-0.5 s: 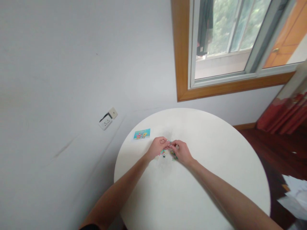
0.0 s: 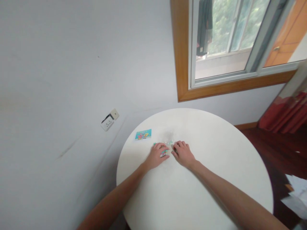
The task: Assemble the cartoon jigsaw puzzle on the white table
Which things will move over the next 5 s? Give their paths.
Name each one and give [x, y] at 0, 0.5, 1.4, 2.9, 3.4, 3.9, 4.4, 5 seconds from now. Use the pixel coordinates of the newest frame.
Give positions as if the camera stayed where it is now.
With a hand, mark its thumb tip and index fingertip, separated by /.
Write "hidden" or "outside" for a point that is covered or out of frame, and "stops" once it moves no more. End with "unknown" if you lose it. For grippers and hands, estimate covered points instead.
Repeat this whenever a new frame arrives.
pile of jigsaw pieces: [168, 149] [170, 150] [169, 150] [176, 152] [173, 151] [163, 151] [160, 154] [161, 154]
left hand: [168, 157]/[169, 150] [164, 144]/[167, 143] [158, 153]/[161, 151] [168, 147]/[172, 148] [171, 157]/[174, 152] [157, 155]/[159, 146] [151, 153]/[153, 153] [151, 158]/[152, 158]
right hand: [172, 153]/[173, 149] [175, 137]/[174, 140] [175, 140]/[172, 142] [186, 138]/[184, 142] [176, 157]/[175, 150] [170, 145]/[168, 145] [166, 151]/[168, 151] [168, 146]/[170, 150]

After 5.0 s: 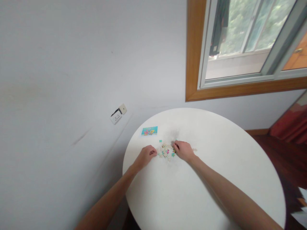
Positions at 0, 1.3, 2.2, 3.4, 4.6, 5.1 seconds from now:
pile of jigsaw pieces: [166, 151] [173, 154] [167, 155] [150, 152] [146, 151] [147, 153]
left hand: [156, 154]/[157, 154] [162, 145]/[164, 139] [152, 152]/[155, 147] [156, 157]/[151, 144] [181, 147]/[181, 139] [151, 142]/[154, 138]
right hand: [174, 144]/[175, 148] [186, 138]/[182, 139] [170, 149]/[171, 144] [174, 140]/[171, 140] [188, 146]/[188, 138] [190, 147]/[189, 140]

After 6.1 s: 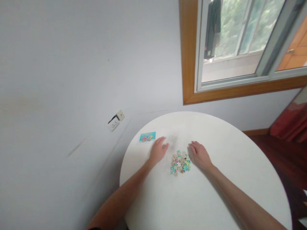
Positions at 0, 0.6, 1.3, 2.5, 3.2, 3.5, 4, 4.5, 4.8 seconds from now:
cartoon picture card: [147, 137] [161, 135] [216, 137] stops
pile of jigsaw pieces: [180, 163] [180, 163] [179, 162] [190, 176] [186, 176] stops
pink and blue jigsaw piece: hidden hidden hidden hidden [183, 161] [179, 154] [180, 157] stops
yellow-green jigsaw piece: hidden hidden hidden hidden hidden hidden hidden [180, 163] [175, 158]
light green jigsaw piece: hidden hidden hidden hidden hidden hidden hidden [191, 163] [195, 152]
left hand: [166, 144]/[166, 139] [156, 135]/[157, 134] [175, 148]/[177, 144] [192, 174]/[197, 163] [184, 162]/[184, 161] [179, 155]/[179, 156] [179, 163]/[181, 163] [180, 164]/[180, 165] [174, 157]/[175, 159]
right hand: [192, 147]/[189, 145] [192, 144]/[189, 143] [225, 138]/[225, 137] [200, 144]/[196, 144] [194, 165]/[192, 164] [194, 158]/[192, 156] [196, 165]/[193, 166] [196, 168]/[193, 168] [197, 156]/[194, 156]

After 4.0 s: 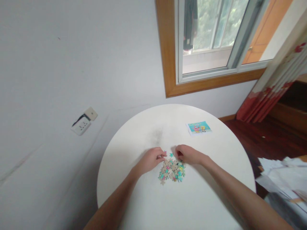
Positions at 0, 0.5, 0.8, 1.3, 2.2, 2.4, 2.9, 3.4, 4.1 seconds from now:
yellow-green jigsaw piece: hidden [166, 159] [160, 154] stops
light green jigsaw piece: hidden [177, 156] [180, 145] [180, 147] [180, 151] stops
turquoise jigsaw piece: hidden hidden hidden hidden hidden hidden hidden [180, 153] [184, 142]
left hand: [165, 158]/[167, 158] [166, 160]/[165, 161] [159, 153]/[160, 156] [163, 158]/[165, 157] [151, 155]/[152, 156] [159, 157]/[158, 158] [170, 164]/[172, 163] [161, 152]/[160, 154] [156, 155]/[156, 157]
right hand: [181, 158]/[179, 158] [181, 160]/[179, 160] [182, 148]/[179, 149] [184, 157]/[181, 156] [190, 154]/[189, 153] [187, 156]/[186, 155] [178, 166]/[176, 165] [181, 156]/[180, 157] [187, 142]/[186, 144]

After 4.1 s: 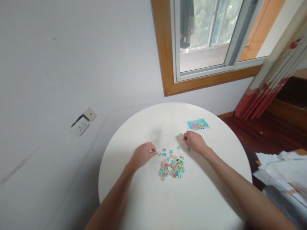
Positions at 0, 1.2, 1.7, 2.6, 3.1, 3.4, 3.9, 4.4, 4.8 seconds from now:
left hand: [156, 153]/[156, 155] [165, 159]/[164, 160] [165, 158]/[164, 160] [153, 148]/[153, 149] [149, 166]/[151, 167] [151, 169]/[151, 169] [161, 163]/[161, 162] [161, 159]/[160, 160] [164, 154]/[164, 158]
right hand: [186, 140]/[186, 141] [174, 155]/[171, 157] [176, 156]/[174, 157] [184, 145]/[182, 147] [191, 144]/[188, 145] [188, 143]/[186, 144] [184, 141]/[183, 143] [183, 161]/[178, 161] [184, 158]/[181, 159]

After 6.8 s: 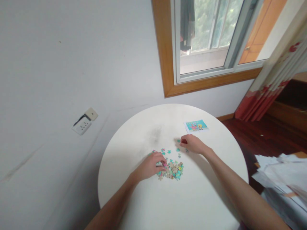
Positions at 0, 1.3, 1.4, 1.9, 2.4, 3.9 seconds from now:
left hand: [167, 169]/[167, 166] [161, 169]/[161, 168] [160, 165]/[161, 167] [145, 150]/[144, 151] [160, 164]/[161, 162] [154, 154]/[152, 159]
right hand: [182, 145]/[184, 146] [175, 146]/[175, 147] [177, 143]/[177, 144] [175, 145]/[174, 148] [167, 169]/[168, 165] [178, 146]/[178, 148]

